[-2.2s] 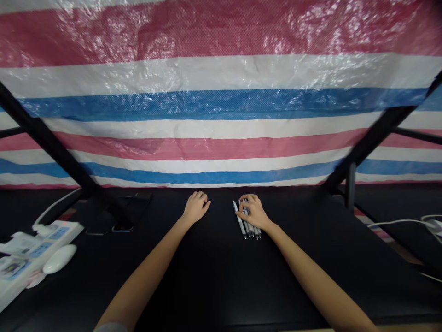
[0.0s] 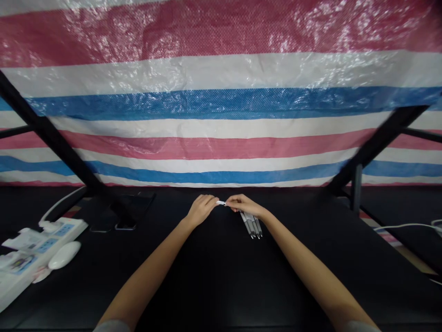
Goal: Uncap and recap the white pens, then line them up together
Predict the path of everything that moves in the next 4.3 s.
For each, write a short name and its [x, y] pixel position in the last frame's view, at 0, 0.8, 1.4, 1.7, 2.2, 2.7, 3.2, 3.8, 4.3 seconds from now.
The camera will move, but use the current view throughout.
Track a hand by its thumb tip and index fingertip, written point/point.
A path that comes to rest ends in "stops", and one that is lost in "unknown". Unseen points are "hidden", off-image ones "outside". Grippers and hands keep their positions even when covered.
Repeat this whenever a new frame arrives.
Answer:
left hand: [217, 203]/[219, 200] [219, 204]/[217, 202] [218, 202]/[217, 203] [219, 204]/[217, 203] [220, 204]/[217, 203] [221, 207]/[220, 202] [222, 208]/[217, 205] [222, 209]/[217, 204] [219, 206]/[207, 206]

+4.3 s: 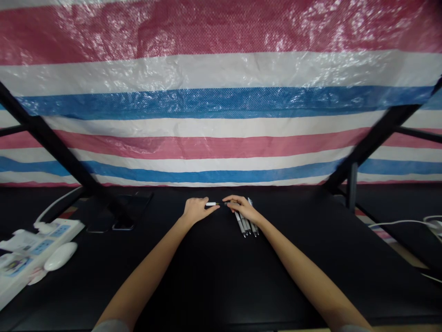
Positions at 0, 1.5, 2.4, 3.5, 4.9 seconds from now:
left hand: [217, 206]/[205, 205] [209, 199]/[204, 204] [217, 203]/[212, 208] [221, 207]/[213, 209] [222, 207]/[213, 209]

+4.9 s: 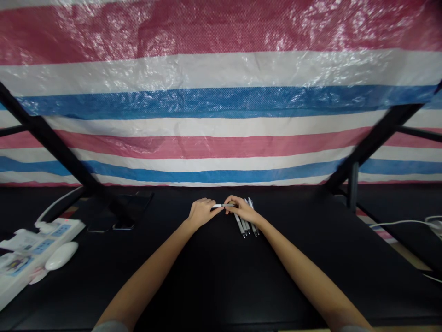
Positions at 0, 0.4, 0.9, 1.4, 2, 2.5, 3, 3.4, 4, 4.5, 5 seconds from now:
white pen with grey grip: [219, 206] [219, 206] [219, 206] [219, 207] [220, 208] [216, 202] [205, 212] [204, 214] [205, 212] [206, 214] [204, 209]
left hand: [222, 207]/[213, 208] [223, 208]/[213, 209] [223, 208]/[214, 209] [223, 209]/[214, 210] [224, 211]/[214, 210] [208, 193]/[208, 192] [208, 193]/[210, 187] [209, 194]/[211, 192] [208, 192]/[207, 191] [208, 193]/[207, 192] [212, 199]/[209, 187]
right hand: [224, 207]/[224, 205] [224, 203]/[223, 207] [224, 204]/[224, 209] [223, 206]/[224, 210] [224, 203]/[230, 218] [224, 203]/[224, 211] [228, 196]/[224, 205] [231, 194]/[225, 203] stops

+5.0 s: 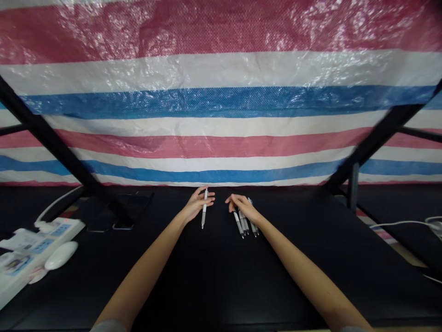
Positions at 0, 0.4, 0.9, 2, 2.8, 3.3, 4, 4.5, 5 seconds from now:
white pen with grey grip: [204, 209] [205, 211] [205, 213] [203, 212] [206, 213] [204, 216] [201, 220] stops
white pen with grey grip: [238, 220] [238, 220] [238, 220] [238, 220] [238, 220] [238, 220] [237, 208] [234, 198] [229, 201]
left hand: [212, 199]/[209, 187] [212, 203]/[209, 190] [212, 203]/[208, 192] [209, 201]/[207, 191] [214, 199]/[210, 193] [208, 202]/[211, 195] [205, 201]/[210, 196] [205, 198]/[210, 196] [219, 201]/[222, 197]
right hand: [231, 194]/[226, 203] [231, 194]/[226, 203] [231, 194]/[226, 203] [230, 194]/[226, 203] [234, 190]/[229, 199] [234, 213]/[235, 212] [235, 204]/[230, 202] [238, 203]/[232, 190] [236, 204]/[230, 194]

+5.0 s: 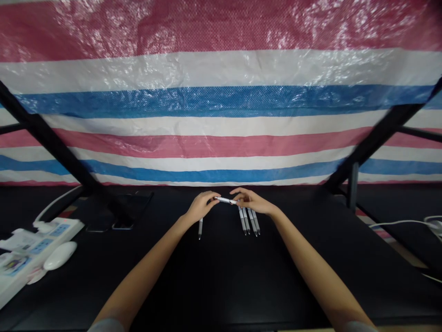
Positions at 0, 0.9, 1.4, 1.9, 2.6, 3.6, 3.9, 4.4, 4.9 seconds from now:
white pen with grey grip: [229, 201] [226, 201] [225, 202] [225, 202] [225, 202] [225, 201] [223, 201] [217, 200] [212, 200]
left hand: [219, 201]/[222, 197] [216, 201]/[215, 198] [217, 204]/[216, 199] [217, 204]/[216, 200] [216, 202]/[216, 201] [213, 198]/[211, 204] [210, 193]/[207, 203] [203, 193]/[200, 203] [199, 193]/[195, 202]
right hand: [236, 204]/[230, 194] [234, 204]/[230, 202] [234, 205]/[230, 203] [233, 206]/[228, 204] [233, 205]/[229, 204] [234, 205]/[230, 203] stops

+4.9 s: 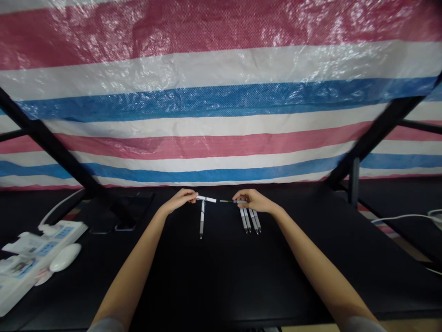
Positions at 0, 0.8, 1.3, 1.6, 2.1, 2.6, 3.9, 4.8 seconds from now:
white pen with grey grip: [212, 199] [215, 202] [221, 202] [222, 203] [216, 204] [214, 204] [220, 201] [221, 203]
left hand: [200, 193]/[195, 202] [203, 195]/[198, 204] [208, 195]/[203, 206] [210, 194]/[206, 204] [206, 188]/[203, 198] [208, 186]/[210, 187] [204, 202]/[204, 200] [205, 202]/[205, 200]
right hand: [238, 206]/[233, 201] [238, 207]/[235, 202] [234, 207]/[231, 204] [229, 208]/[227, 206] [219, 207]/[218, 209] [215, 210]/[214, 211] [227, 206]/[228, 202] [229, 200]/[230, 207]

